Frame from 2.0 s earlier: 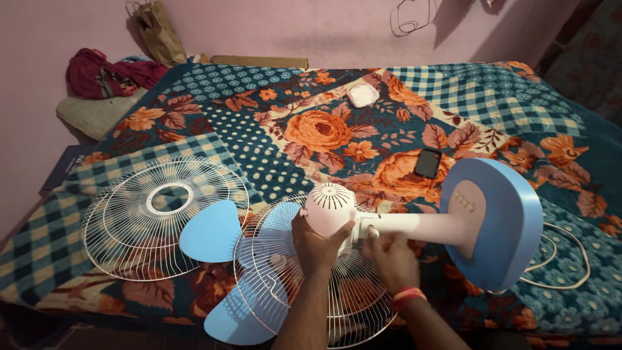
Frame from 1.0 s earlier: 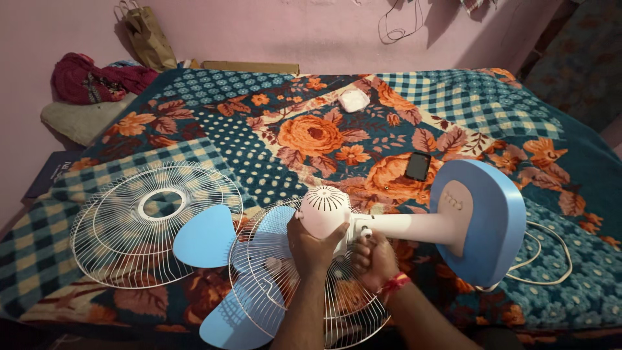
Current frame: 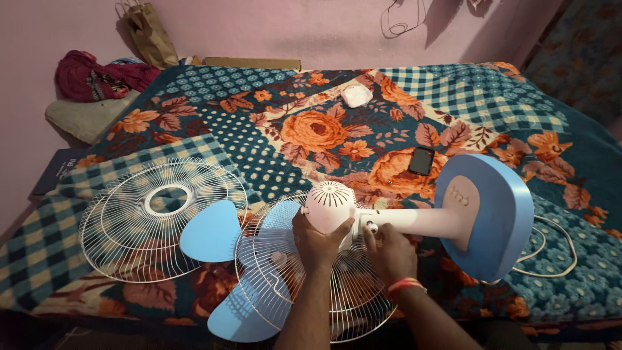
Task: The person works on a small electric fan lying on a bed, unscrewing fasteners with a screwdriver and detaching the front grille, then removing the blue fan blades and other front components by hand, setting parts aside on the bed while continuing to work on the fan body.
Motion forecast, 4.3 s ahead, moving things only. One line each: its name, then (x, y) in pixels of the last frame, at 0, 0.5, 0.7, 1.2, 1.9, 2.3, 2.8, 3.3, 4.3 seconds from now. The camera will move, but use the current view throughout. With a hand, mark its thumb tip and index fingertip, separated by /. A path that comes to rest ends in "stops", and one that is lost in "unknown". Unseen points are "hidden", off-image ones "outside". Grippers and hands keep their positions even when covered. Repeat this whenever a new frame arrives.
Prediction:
right hand: (366, 232)/(379, 241) (371, 230)/(384, 237) (362, 227)/(375, 238) (359, 238)/(379, 235) (359, 241)/(379, 243) (365, 232)/(358, 240) (364, 230)/(377, 234) (363, 241)/(370, 228) (365, 233)/(369, 223)

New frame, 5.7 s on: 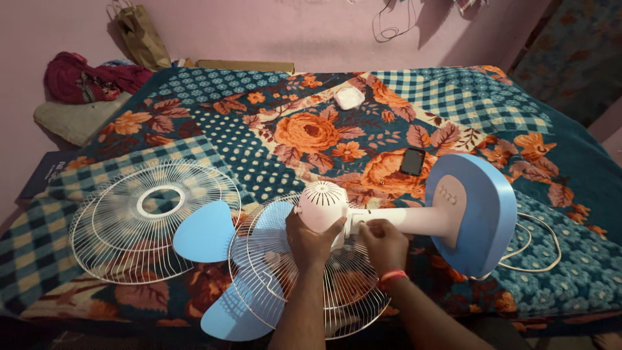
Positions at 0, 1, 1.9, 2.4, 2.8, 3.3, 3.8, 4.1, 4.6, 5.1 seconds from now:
white and blue table fan body: (382, 219) (384, 222) (395, 202) (392, 206) (390, 221) (387, 206) (390, 210) (388, 208) (385, 207) (389, 213)
green and yellow screwdriver: hidden hidden hidden hidden hidden hidden hidden hidden (534, 204) (448, 237)
small white tilt knob: (362, 227) (365, 231) (369, 215) stops
left hand: (343, 221)/(301, 206) (345, 221)/(302, 208) (347, 189)/(306, 185) (345, 198)/(313, 199) (342, 218)/(310, 208) (338, 206)/(308, 194) (342, 212)/(314, 193) (341, 211)/(310, 193) (341, 210)/(307, 195) (343, 214)/(304, 195)
right hand: (365, 228)/(369, 226) (363, 240)/(380, 222) (439, 267)/(442, 267) (392, 235)/(390, 216) (393, 236)/(394, 228) (461, 271)/(458, 270) (459, 223)/(463, 228) (481, 219)/(477, 219) (554, 201)/(546, 197) (444, 250)/(440, 247)

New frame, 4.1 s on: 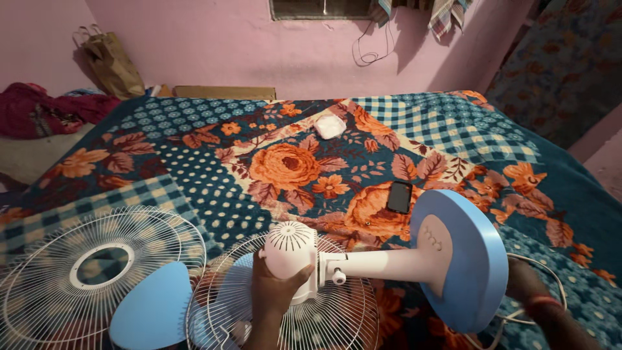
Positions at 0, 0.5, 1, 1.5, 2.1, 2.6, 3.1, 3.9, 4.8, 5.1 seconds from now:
white and blue table fan body: (364, 264) (360, 267) (364, 274) (359, 274) (357, 275) (364, 281) stops
green and yellow screwdriver: hidden (532, 258) (437, 296) (363, 325) (361, 329) (357, 328) (357, 340) (361, 325) (357, 319) (353, 325)
left hand: (311, 268)/(276, 246) (311, 268)/(272, 248) (313, 272)/(268, 250) (311, 275)/(267, 253) (312, 275)/(270, 254) (316, 279)/(257, 262) (354, 315)/(362, 325) (358, 306)/(359, 312) (346, 309)/(365, 308) (353, 308)/(363, 317)
right hand: (473, 261)/(469, 260) (556, 256)/(544, 248) (435, 309)/(430, 304) (369, 345)/(370, 322) (359, 341)/(364, 320) (367, 331)/(359, 340) outside/(370, 335) outside/(379, 337) (371, 341)/outside (355, 349)/outside

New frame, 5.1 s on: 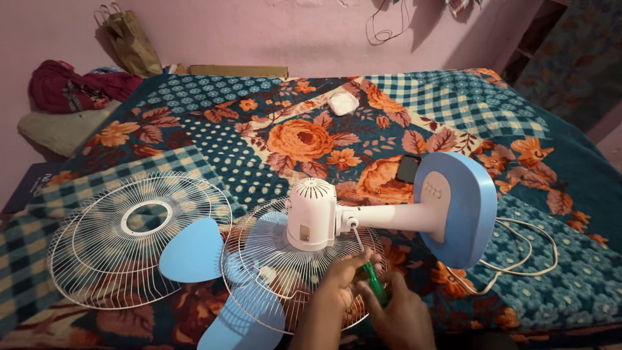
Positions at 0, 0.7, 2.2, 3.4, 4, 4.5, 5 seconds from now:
green and yellow screwdriver: (366, 262) (363, 264) (365, 252) (363, 250) (373, 251) (367, 254) (368, 253)
left hand: (366, 250)/(374, 258) (366, 249)/(368, 256) (372, 251)/(374, 259) (366, 246)/(373, 252) (368, 250)/(385, 257) (376, 256)/(370, 263) (375, 265)/(379, 263)
right hand: (368, 278)/(373, 285) (364, 282)/(379, 298) (373, 272)/(375, 278) (381, 263)/(377, 276) (388, 264)/(374, 275) (372, 275)/(375, 289) (386, 269)/(374, 293)

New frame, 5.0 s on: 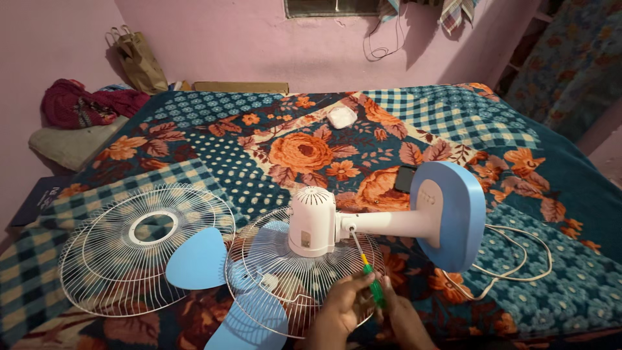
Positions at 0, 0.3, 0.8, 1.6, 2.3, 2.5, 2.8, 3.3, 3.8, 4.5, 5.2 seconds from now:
left hand: (372, 273)/(376, 272) (369, 269)/(361, 270) (365, 261)/(388, 271) (365, 261)/(385, 267) (371, 257)/(374, 263) (365, 255)/(381, 259) (362, 259)/(374, 263) (360, 253)/(381, 263) (369, 263)/(376, 274) (360, 262)/(368, 272) (363, 259)/(371, 268)
right hand: (383, 277)/(372, 301) (366, 295)/(379, 303) (390, 270)/(376, 288) (385, 275)/(379, 291) (377, 272)/(376, 283) (376, 274)/(371, 288) (380, 265)/(376, 297) (385, 269)/(373, 286) (372, 291)/(382, 290) (382, 269)/(365, 272) (380, 270)/(370, 283)

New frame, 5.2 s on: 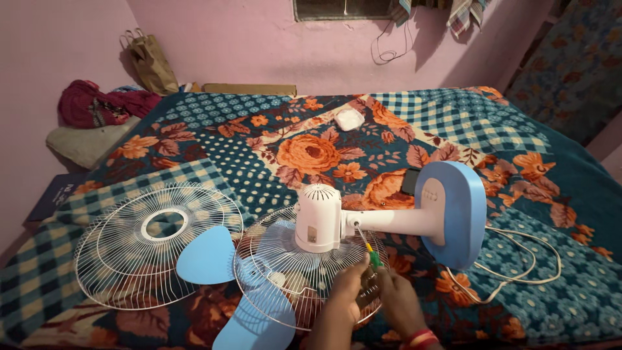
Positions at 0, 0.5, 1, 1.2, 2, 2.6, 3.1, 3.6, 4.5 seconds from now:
green and yellow screwdriver: (370, 250) (363, 250) (369, 247) (369, 247) (365, 248) (366, 249) (368, 248) (366, 237) (366, 242)
left hand: (366, 252)/(374, 261) (365, 252)/(374, 258) (363, 248)/(375, 263) (365, 249)/(374, 270) (358, 245)/(378, 259) (373, 250)/(378, 263) (354, 227)/(340, 234) (349, 220)/(349, 211) (347, 227)/(352, 210)
right hand: (383, 263)/(373, 276) (375, 260)/(365, 286) (383, 258)/(374, 277) (388, 259)/(381, 273) (377, 260)/(366, 277) (366, 285)/(379, 256) (374, 261)/(382, 261) (377, 246)/(366, 246) (374, 246)/(362, 243)

